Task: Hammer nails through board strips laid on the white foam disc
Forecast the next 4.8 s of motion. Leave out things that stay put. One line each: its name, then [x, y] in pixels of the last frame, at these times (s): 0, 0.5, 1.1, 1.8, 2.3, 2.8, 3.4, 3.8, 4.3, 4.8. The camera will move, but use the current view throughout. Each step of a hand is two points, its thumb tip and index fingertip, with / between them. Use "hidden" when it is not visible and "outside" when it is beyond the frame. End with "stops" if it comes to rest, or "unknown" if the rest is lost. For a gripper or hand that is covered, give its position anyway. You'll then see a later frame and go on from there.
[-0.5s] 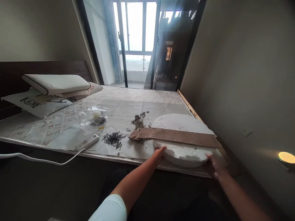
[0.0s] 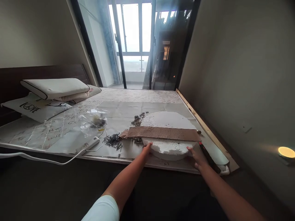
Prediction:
red and black claw hammer: [205, 150] [205, 150] [205, 150] [201, 143] [200, 143] [198, 141] [195, 136] [196, 137] [196, 135] [192, 142]
small dark nail: hidden hidden [120, 143] [160, 132] [175, 128] [175, 129] stops

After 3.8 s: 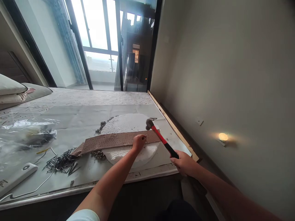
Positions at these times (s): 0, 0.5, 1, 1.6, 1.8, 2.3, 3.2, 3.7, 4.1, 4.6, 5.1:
red and black claw hammer: [165, 143] [165, 140] [163, 149] [166, 142] [165, 145] [166, 143] [160, 154] [155, 165] [156, 163] [160, 157] [165, 155]
small dark nail: hidden hidden hidden hidden hidden hidden hidden hidden [76, 171] [88, 162] [142, 137]
left hand: [146, 137]/[147, 137] [146, 138]/[147, 138] [146, 137]/[147, 138] [146, 138]/[147, 138] [146, 138]/[147, 138] [145, 139]/[147, 140] [130, 149]/[133, 149] [68, 179]/[73, 176] [73, 177]/[75, 179] [84, 168]/[87, 169] [141, 137]/[142, 138]
right hand: [171, 159]/[172, 158] [169, 160]/[170, 159] [169, 162]/[169, 162] [170, 161]/[169, 162] [170, 161]/[170, 162] [169, 162]/[170, 162] [161, 172]/[162, 172] [154, 181]/[156, 181] [155, 181]/[156, 182] [158, 175]/[159, 175] [161, 171]/[162, 171]

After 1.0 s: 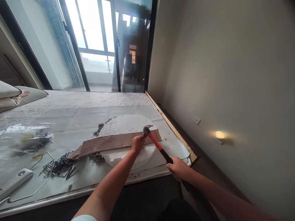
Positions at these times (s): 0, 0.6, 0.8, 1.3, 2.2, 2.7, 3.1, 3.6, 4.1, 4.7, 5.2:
red and black claw hammer: [161, 149] [164, 142] [163, 146] [164, 144] [158, 155] [154, 165] [155, 164] [159, 158] [164, 155] stops
small dark nail: hidden hidden hidden hidden hidden hidden [73, 175] [86, 166] [140, 138] [146, 138] [146, 138]
left hand: [144, 138]/[145, 139] [144, 139]/[146, 139] [144, 139]/[146, 139] [144, 140]/[145, 141] [128, 151]/[131, 151] [65, 184]/[70, 180] [71, 181]/[73, 183] [82, 171]/[85, 173] [139, 138]/[141, 139] [146, 137]/[146, 138] [147, 137]/[147, 139]
right hand: [168, 163]/[168, 163] [168, 161]/[168, 162] [169, 162]/[168, 162] [168, 162]/[168, 162] [160, 173]/[161, 172] [153, 182]/[155, 182] [155, 182]/[155, 183] [156, 176]/[158, 175] [160, 172]/[161, 172] stops

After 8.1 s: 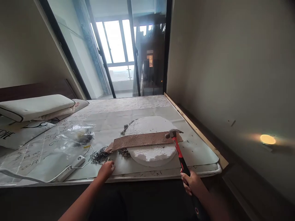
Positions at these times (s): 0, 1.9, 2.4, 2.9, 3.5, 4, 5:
red and black claw hammer: [180, 156] [183, 148] [183, 155] [185, 153] [188, 151] [187, 151] [185, 145]
small dark nail: hidden hidden hidden [143, 147] [167, 135] stops
right hand: [180, 173]/[181, 173] [184, 165]/[185, 163] [183, 170]/[184, 168] [185, 169]/[186, 167] [188, 167]/[189, 166] [187, 167]/[188, 167] [189, 162]/[189, 163]

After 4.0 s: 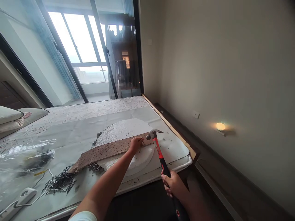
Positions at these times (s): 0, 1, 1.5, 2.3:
red and black claw hammer: [161, 157] [158, 150] [157, 152] [156, 153]
left hand: [144, 139]/[143, 144] [145, 141]/[145, 146] [144, 141]/[145, 146] [137, 142]/[137, 142]
right hand: [161, 175]/[162, 173] [162, 169]/[162, 170] stops

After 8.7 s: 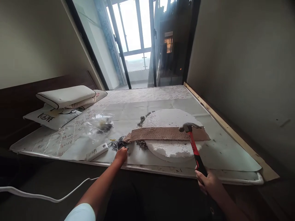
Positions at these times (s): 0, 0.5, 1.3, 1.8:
red and black claw hammer: [196, 153] [207, 153] [221, 153] [217, 152]
small dark nail: hidden [129, 141] [192, 127] [191, 129]
left hand: [127, 151]/[127, 153] [129, 147]/[128, 147] [193, 126]/[193, 128] [192, 127]/[192, 128]
right hand: [195, 170]/[195, 170] [203, 168]/[204, 167] [217, 170]/[216, 170] [215, 169]/[214, 170]

